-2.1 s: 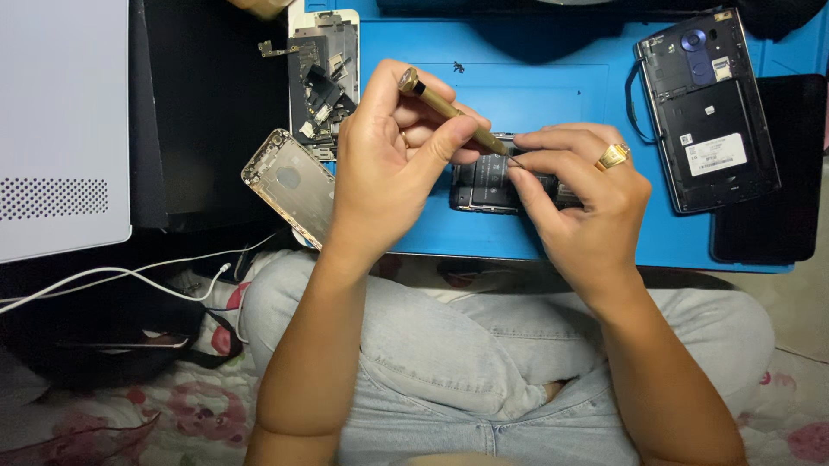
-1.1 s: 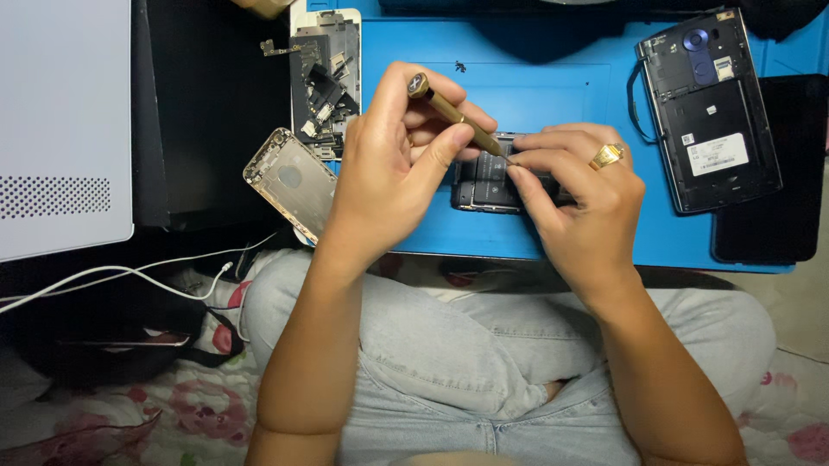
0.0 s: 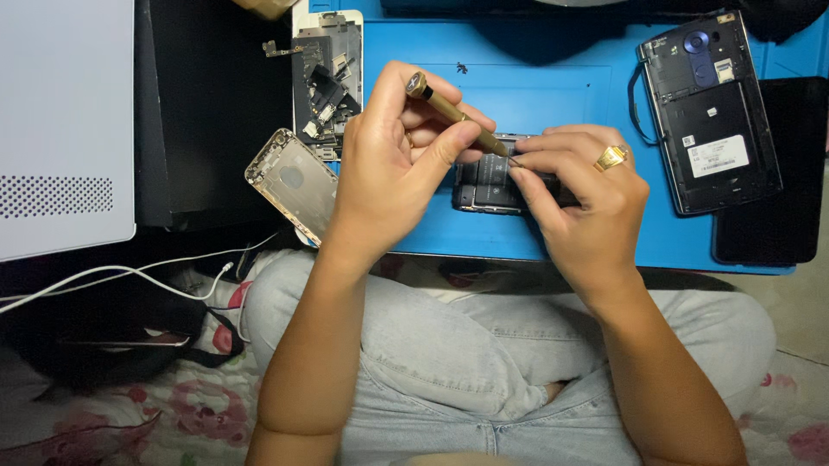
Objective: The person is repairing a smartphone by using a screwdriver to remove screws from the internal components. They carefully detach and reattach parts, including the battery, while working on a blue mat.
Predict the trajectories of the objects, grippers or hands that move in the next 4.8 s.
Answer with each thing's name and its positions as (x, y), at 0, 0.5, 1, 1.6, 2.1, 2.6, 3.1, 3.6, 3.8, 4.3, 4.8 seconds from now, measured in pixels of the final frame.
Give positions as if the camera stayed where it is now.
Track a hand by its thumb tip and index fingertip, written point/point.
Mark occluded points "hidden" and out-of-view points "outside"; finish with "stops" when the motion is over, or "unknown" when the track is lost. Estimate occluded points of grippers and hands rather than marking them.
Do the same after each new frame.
gold precision screwdriver: (457, 118) (426, 95) (443, 122) (458, 131) (466, 133) (472, 138) hidden hidden hidden hidden hidden
left hand: (477, 126)/(451, 104) (438, 110)/(398, 55) (456, 146)/(443, 85) (468, 156)/(455, 94) (474, 157)/(466, 97) (480, 161)/(476, 107) (491, 176)/(503, 168) (478, 163)/(502, 165) (508, 172)/(508, 161) (499, 172)/(518, 167) (505, 174)/(517, 175)
right hand: (516, 159)/(520, 168) (463, 205)/(478, 203) (473, 202)/(485, 200) (477, 197)/(490, 196) (479, 194)/(492, 198) (479, 192)/(495, 200) (477, 190)/(489, 187) (478, 194)/(491, 192) (477, 190)/(479, 177) stops

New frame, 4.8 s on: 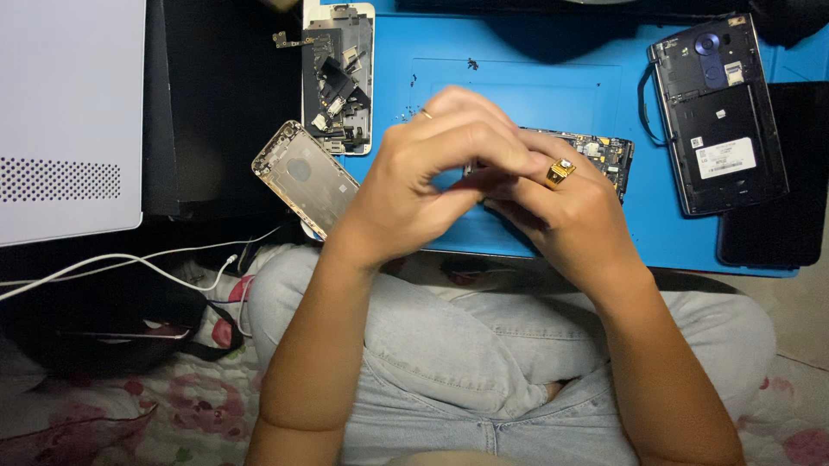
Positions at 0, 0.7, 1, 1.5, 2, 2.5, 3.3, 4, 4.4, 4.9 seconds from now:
gold precision screwdriver: hidden hidden hidden (488, 117) (491, 119) (498, 126) (499, 131) (481, 119) (473, 130) (474, 135)
left hand: (520, 170)/(532, 171) (482, 167)/(532, 164) (518, 170)/(530, 171) (495, 154)/(506, 64) (511, 151)/(472, 39) (514, 156)/(488, 53) (513, 161)/(499, 60) (499, 152)/(473, 52) (479, 151)/(478, 88) (480, 152)/(486, 95)
right hand: (489, 189)/(488, 176) (491, 186)/(486, 179) (492, 187)/(498, 180) (498, 191)/(511, 195) (503, 184)/(523, 186) (501, 183)/(521, 188) (501, 183)/(519, 186) (498, 184)/(515, 187) (486, 197)/(504, 199) (487, 198)/(504, 199)

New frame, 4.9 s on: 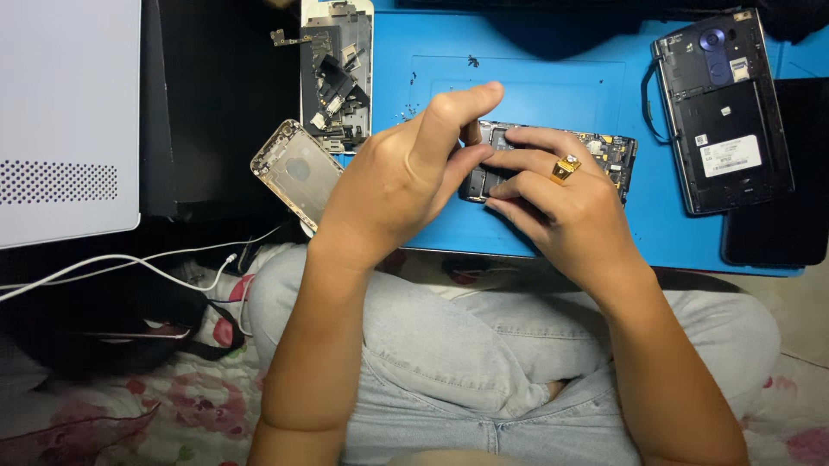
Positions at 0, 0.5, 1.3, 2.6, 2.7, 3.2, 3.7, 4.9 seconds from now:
gold precision screwdriver: (473, 133) hidden hidden hidden hidden hidden hidden (466, 114)
left hand: (480, 151)/(485, 93) (481, 151)/(494, 102) (490, 146)/(500, 115) (480, 157)/(513, 136) (512, 171)/(516, 142) (499, 150)/(513, 144) (494, 161)/(521, 151) (475, 130)/(495, 77)
right hand: (486, 197)/(504, 198) (487, 196)/(505, 198) (488, 193)/(505, 198) (488, 198)/(515, 200) (486, 199)/(510, 197) (488, 198)/(510, 198) (489, 198)/(513, 199) (505, 178)/(527, 185)

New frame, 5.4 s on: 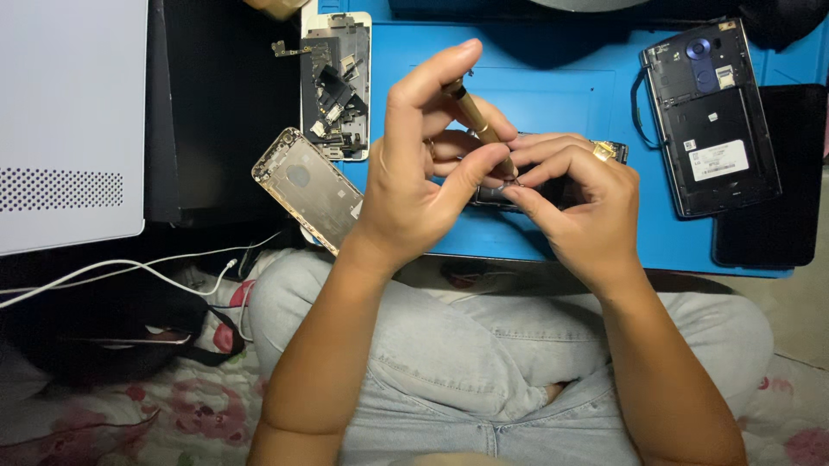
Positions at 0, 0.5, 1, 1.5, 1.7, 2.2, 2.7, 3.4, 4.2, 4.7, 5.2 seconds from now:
left hand: (500, 149)/(464, 51) (507, 160)/(483, 76) (483, 171)/(484, 126) (486, 168)/(498, 138) (491, 174)/(504, 141) (490, 186)/(511, 181) (512, 186)/(521, 179) (517, 189)/(525, 186) (498, 184)/(526, 180) (514, 199)/(524, 179) (490, 184)/(525, 186)
right hand: (501, 181)/(525, 189) (502, 182)/(526, 189) (477, 209)/(487, 161) (478, 201)/(484, 177) (478, 202)/(485, 180) (480, 201)/(485, 180) (482, 198)/(484, 175) (488, 197)/(480, 159) (482, 200)/(492, 187) (487, 196)/(486, 182) (479, 200)/(484, 177)

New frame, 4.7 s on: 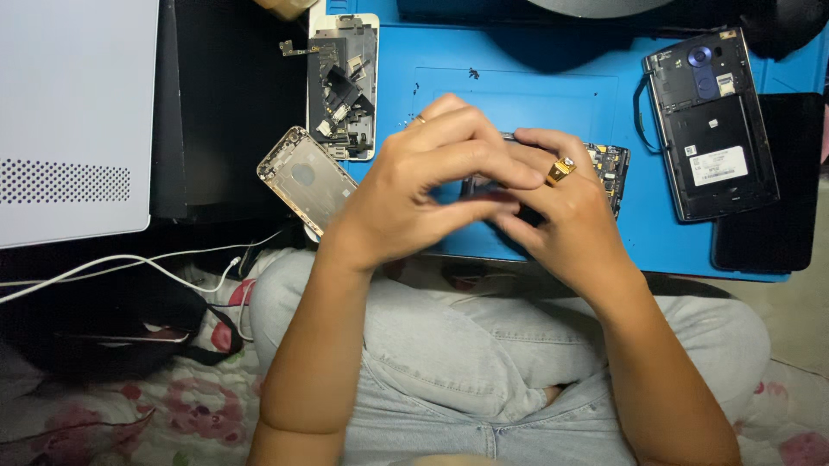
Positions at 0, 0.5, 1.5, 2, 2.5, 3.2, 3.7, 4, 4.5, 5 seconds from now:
gold precision screwdriver: hidden hidden (573, 91) (583, 79) (469, 134) (476, 135) (477, 138) (457, 135) (394, 95) (414, 91)
opened smartphone with exposed black battery: (544, 176) (542, 176) (555, 177) (565, 177) (547, 175) stops
left hand: (521, 200)/(532, 181) (497, 185)/(533, 187) (592, 91)/(607, 85) (586, 78)/(610, 69) (478, 116)/(469, 117) (489, 120)/(476, 128) (497, 127)/(482, 130) (481, 130)/(466, 121) (387, 69)/(384, 73) (440, 95)/(389, 29)
right hand: (492, 198)/(491, 184) (484, 202)/(489, 179) (487, 220)/(487, 187) (502, 207)/(500, 198) (513, 171)/(530, 147) (519, 164)/(526, 173) (520, 163)/(527, 176) (492, 182)/(519, 149) (479, 203)/(495, 156) (477, 202)/(477, 168)

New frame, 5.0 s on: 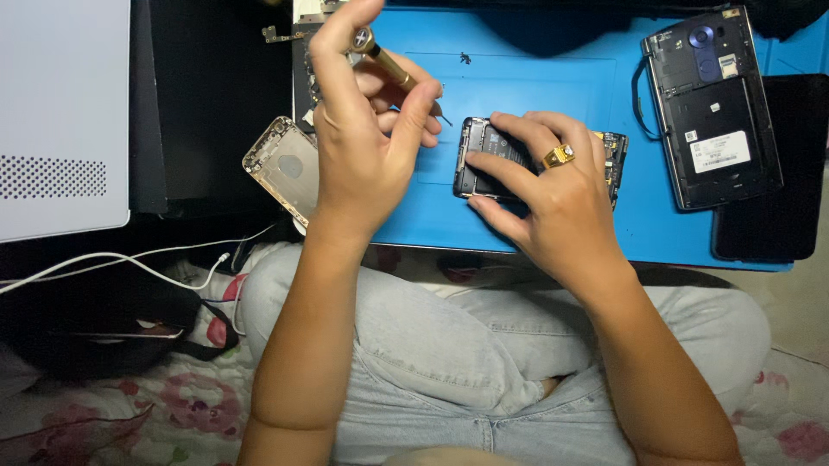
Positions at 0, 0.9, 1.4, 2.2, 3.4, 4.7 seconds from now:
gold precision screwdriver: (402, 78) (397, 79) (365, 65) (372, 68) (355, 68) (391, 72)
opened smartphone with exposed black battery: (540, 164) (539, 165) (541, 165) (544, 168) (645, 134) (560, 184)
left hand: (429, 82)/(373, 11) (424, 79)/(366, 5) (397, 64)/outside (400, 68)/(318, 0) (381, 62)/outside (414, 75)/(409, 64)
right hand: (471, 193)/(470, 158) (473, 194)/(480, 154) (502, 201)/(517, 129) (500, 207)/(515, 136) (656, 137)/(700, 101) (572, 229)/(606, 115)

